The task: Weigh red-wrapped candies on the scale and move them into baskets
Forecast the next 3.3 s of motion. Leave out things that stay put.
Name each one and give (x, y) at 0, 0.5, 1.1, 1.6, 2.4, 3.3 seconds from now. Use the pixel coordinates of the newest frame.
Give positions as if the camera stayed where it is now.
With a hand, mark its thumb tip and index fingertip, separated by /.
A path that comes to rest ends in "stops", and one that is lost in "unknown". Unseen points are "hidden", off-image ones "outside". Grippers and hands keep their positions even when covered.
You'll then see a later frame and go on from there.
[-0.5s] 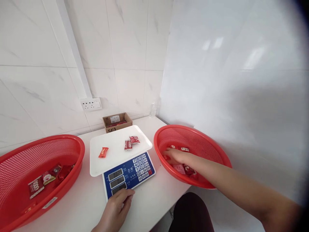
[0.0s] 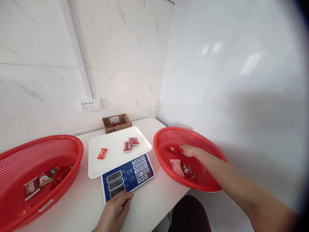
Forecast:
small orange-red candy: (102, 153) (102, 153) (102, 153) (102, 153) (112, 150) (113, 150)
handful of red-wrapped candies: (131, 144) (131, 144) (131, 144) (120, 142) (120, 145) (126, 147)
red packet with rectangular white label: (180, 147) (176, 142) (115, 163) (115, 163) (121, 158) (123, 158)
left hand: (131, 200)/(135, 198) (130, 201)/(135, 200) (126, 202)/(133, 199) (127, 204)/(134, 200) (128, 204)/(134, 202) (108, 195)/(112, 192)

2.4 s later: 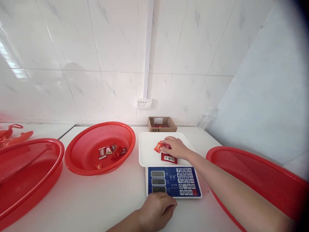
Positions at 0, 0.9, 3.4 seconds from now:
red plastic basket: (100, 148) (100, 148) (100, 158)
handful of red-wrapped candies: (167, 146) (173, 150) (173, 150)
left hand: (173, 207)/(179, 209) (159, 187)/(161, 186) (78, 159)/(62, 163)
right hand: (161, 147)/(160, 143) (185, 220)/(182, 224) (190, 227)/(186, 230)

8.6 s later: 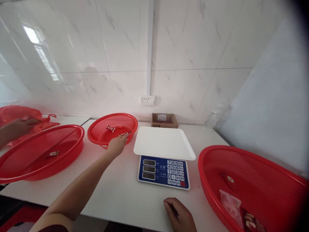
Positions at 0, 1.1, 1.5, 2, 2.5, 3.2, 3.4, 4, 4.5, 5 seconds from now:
pink candy packet: (231, 206) (231, 206) (220, 193) (223, 187) (227, 182) (178, 186) (153, 178) (148, 179) (147, 177) (148, 180)
dark red candy with white picture: (250, 222) (249, 206) hidden hidden hidden (186, 180) (177, 175) (157, 165) (166, 141) (162, 135)
left hand: (127, 139)/(129, 135) (137, 157)/(137, 153) (138, 159)/(139, 155) (138, 158)/(140, 156) (137, 159)/(140, 157) (152, 188)/(158, 166) (155, 180)/(161, 167) (147, 167)/(153, 163) (148, 166)/(151, 165) (149, 169)/(150, 168)
right hand: (165, 200)/(162, 204) (254, 214)/(245, 205) (222, 190)/(222, 185) unknown

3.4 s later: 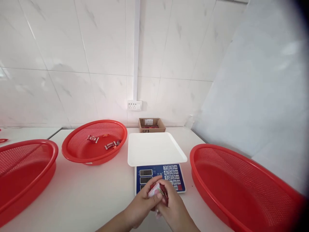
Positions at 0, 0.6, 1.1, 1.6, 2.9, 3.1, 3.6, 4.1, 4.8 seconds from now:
pink candy packet: (155, 191) (150, 194) (148, 192) (150, 196) (149, 197) (149, 201) (154, 213) (152, 205) (150, 198)
dark red candy with white picture: (184, 185) (160, 176) (165, 148) (158, 142) (157, 138) stops
red packet with round logo: hidden (155, 185) (153, 185) (156, 188) (165, 162) (158, 150) stops
red packet with round logo: hidden hidden hidden hidden (148, 179) (150, 181) (155, 193) (160, 186) (168, 183)
left hand: (162, 195)/(162, 177) (150, 181)/(153, 174) (150, 179)/(151, 176) (152, 183)/(151, 180) (153, 187)/(151, 179) (156, 192)/(154, 182) (163, 211)/(156, 196) (159, 197)/(158, 191) (152, 183)/(152, 190)
right hand: (155, 197)/(153, 187) (159, 179)/(156, 169) (161, 149)/(164, 137) (160, 145)/(164, 137) (171, 163)/(171, 160) (166, 154)/(170, 145) (158, 193)/(162, 199) (166, 183)/(168, 194) (172, 178)/(170, 187)

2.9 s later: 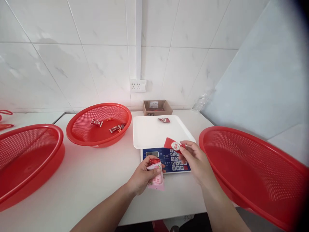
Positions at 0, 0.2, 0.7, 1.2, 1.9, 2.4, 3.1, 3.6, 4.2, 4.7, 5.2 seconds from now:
pink candy packet: (156, 177) (157, 180) (161, 189) (160, 182) (157, 177) (159, 172) (165, 173) (162, 179) (164, 181) (169, 174) (169, 174)
red packet with round logo: (174, 145) (166, 133) stops
red packet with round logo: (155, 161) (158, 163) (163, 174) (168, 168) (177, 165) (180, 190) (186, 196) (185, 205) (182, 203) (178, 200) (176, 199)
left hand: (161, 169)/(158, 161) (164, 173)/(161, 164) (171, 190)/(163, 176) (167, 178)/(166, 171) (159, 165)/(159, 170) (156, 162)/(161, 161) (160, 167)/(162, 178) (168, 186)/(167, 189) (165, 180)/(164, 190) (166, 178)/(162, 187) (164, 177)/(162, 187)
right hand: (180, 146)/(179, 143) (175, 137)/(179, 128) (166, 173)/(169, 179) (174, 165)/(175, 174) (181, 161)/(177, 168) (172, 171)/(172, 178) (171, 175)/(171, 183) (167, 180)/(168, 190) (168, 177)/(168, 194) (167, 176)/(164, 191) (169, 174)/(164, 188)

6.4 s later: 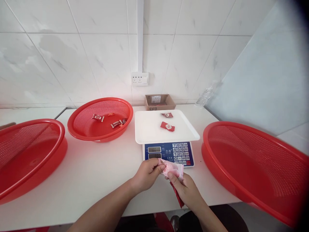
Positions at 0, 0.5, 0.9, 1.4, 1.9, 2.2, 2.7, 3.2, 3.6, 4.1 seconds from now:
pink candy packet: (171, 169) (170, 169) (171, 169) (171, 169) (171, 168) (170, 167) (173, 166) (168, 168) (165, 163) (164, 161)
red packet with round logo: (178, 195) (177, 195) (177, 195) (177, 195) (176, 194) (174, 192) (177, 193) (176, 198) (180, 193) (182, 189)
left hand: (166, 165)/(163, 174) (166, 166)/(164, 177) (166, 166)/(166, 177) (166, 167)/(167, 177) (165, 167)/(163, 179) (166, 165)/(167, 175) (166, 166)/(168, 173) (163, 163)/(166, 175) (160, 159)/(162, 171) (153, 152)/(159, 167)
right hand: (168, 172)/(168, 182) (168, 171)/(166, 182) (167, 172)/(161, 179) (167, 171)/(164, 178) (167, 169)/(160, 177) (165, 167)/(161, 173) (167, 169)/(165, 177) (166, 172)/(164, 181) (172, 168)/(173, 180) (173, 163)/(174, 175)

